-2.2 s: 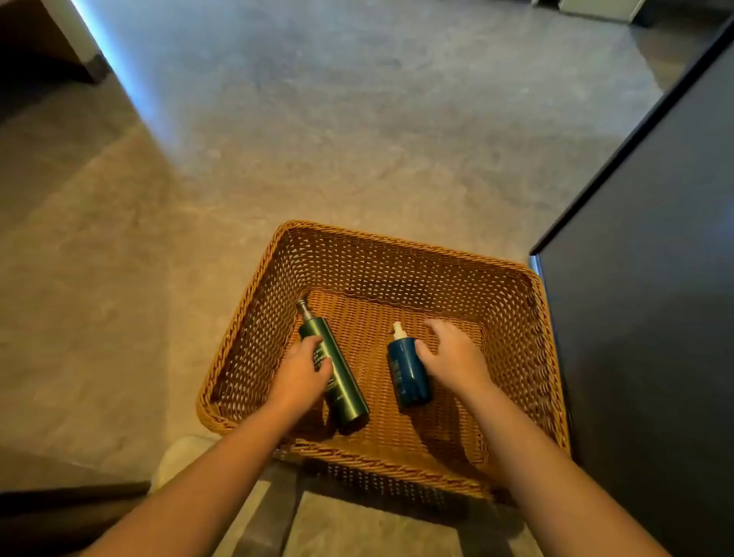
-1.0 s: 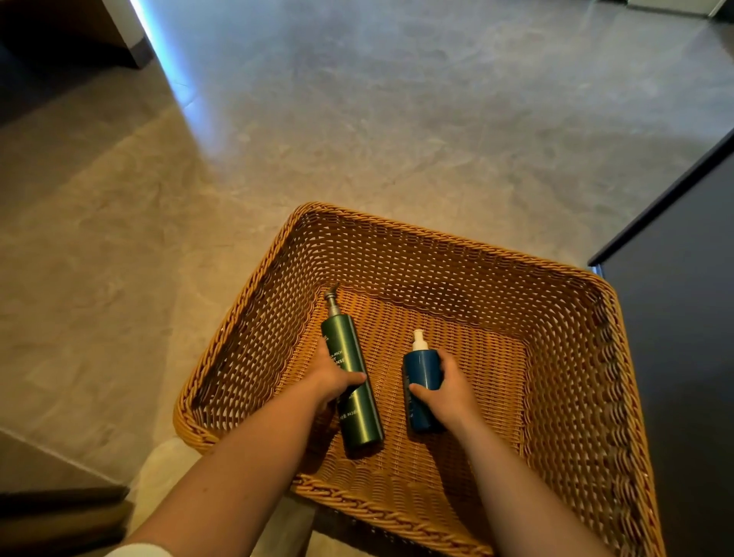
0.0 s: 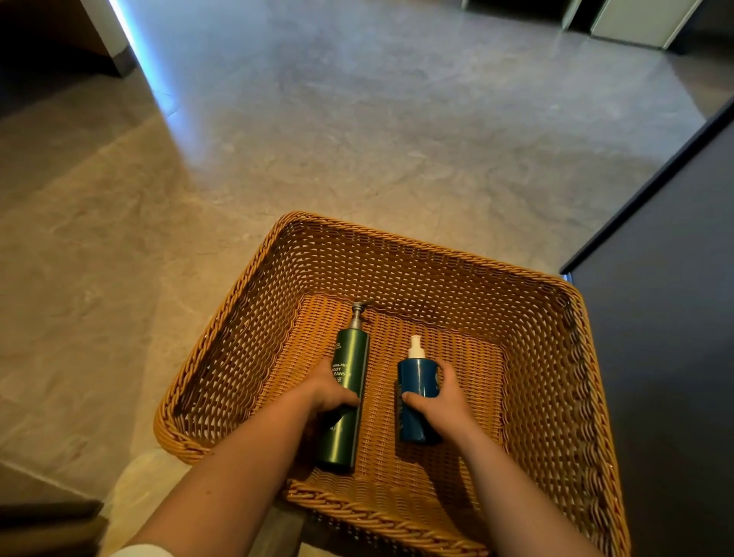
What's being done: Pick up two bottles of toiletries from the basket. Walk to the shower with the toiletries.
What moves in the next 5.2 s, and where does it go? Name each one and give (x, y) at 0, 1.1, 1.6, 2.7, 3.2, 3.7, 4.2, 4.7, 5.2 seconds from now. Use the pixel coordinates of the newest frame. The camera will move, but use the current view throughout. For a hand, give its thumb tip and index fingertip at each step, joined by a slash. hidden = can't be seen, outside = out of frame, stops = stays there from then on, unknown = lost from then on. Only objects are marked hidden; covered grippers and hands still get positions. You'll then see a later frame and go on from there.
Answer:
tall green pump bottle: (344, 395) (273, 227) hidden hidden hidden hidden hidden hidden hidden
short blue pump bottle: (419, 396) (452, 217) hidden hidden hidden hidden hidden hidden hidden
left hand: (359, 403)/(342, 365) (288, 257)/(259, 175) unknown
right hand: (401, 397)/(432, 357) (413, 266)/(508, 161) unknown

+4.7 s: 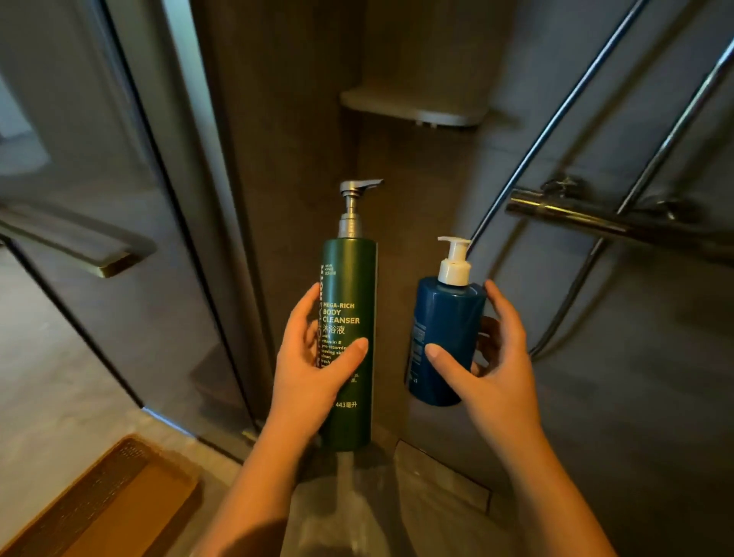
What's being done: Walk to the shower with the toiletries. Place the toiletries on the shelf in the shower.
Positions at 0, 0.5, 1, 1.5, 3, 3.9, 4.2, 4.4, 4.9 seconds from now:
tall green pump bottle: (347, 334) (468, 238) (401, 90) outside (419, 8) (405, 12) (403, 13) stops
short blue pump bottle: (444, 334) (588, 229) (479, 84) (467, 43) (475, 54) (455, 57) stops
left hand: (369, 348)/(324, 279) (480, 260)/(444, 187) (419, 118)/(385, 44) (416, 25)/outside (426, 64)/outside (411, 63)/(388, 7) (411, 61)/(389, 0) (410, 60)/(385, 2) (407, 57)/outside
right hand: (426, 352)/(487, 281) (572, 250)/(651, 174) (465, 105)/(533, 30) (451, 60)/outside (457, 75)/(515, 10) (442, 77)/(484, 20) (438, 74)/(481, 16) stops

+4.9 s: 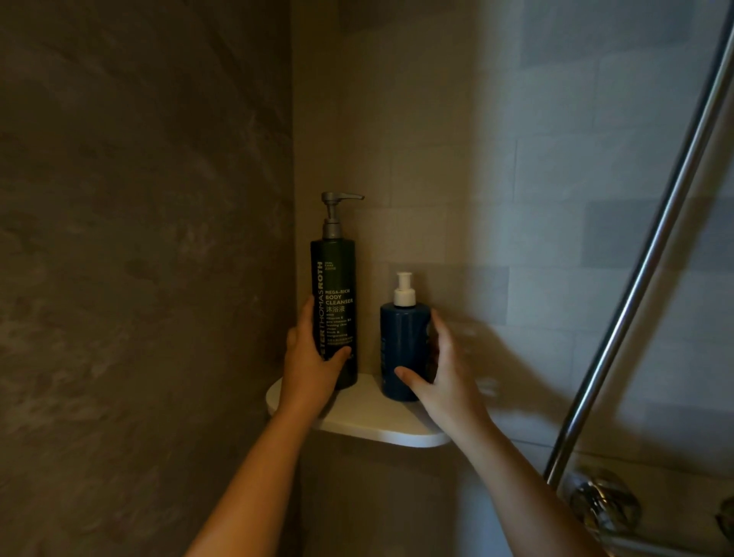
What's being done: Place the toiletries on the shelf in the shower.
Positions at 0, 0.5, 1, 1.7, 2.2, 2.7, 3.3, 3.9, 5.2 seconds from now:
tall green pump bottle: (334, 308) (329, 308) (319, 307) (301, 305) stops
short blue pump bottle: (405, 347) (406, 347) (402, 348) (395, 348) (386, 352) (384, 354) (360, 345) (344, 341) (342, 342)
left hand: (350, 346)/(314, 292) (346, 345)/(309, 290) (332, 345)/(295, 290) (314, 345)/(290, 300) (368, 362)/(358, 325) (391, 362)/(364, 318) (325, 368)/(302, 332) (306, 365)/(288, 331) (307, 364)/(290, 332)
right hand: (392, 368)/(429, 304) (392, 367)/(429, 305) (388, 367)/(424, 302) (382, 367)/(419, 303) (386, 372)/(407, 309) (394, 340)/(413, 303) (355, 345)/(378, 295) (332, 341)/(353, 299) (335, 348)/(353, 298)

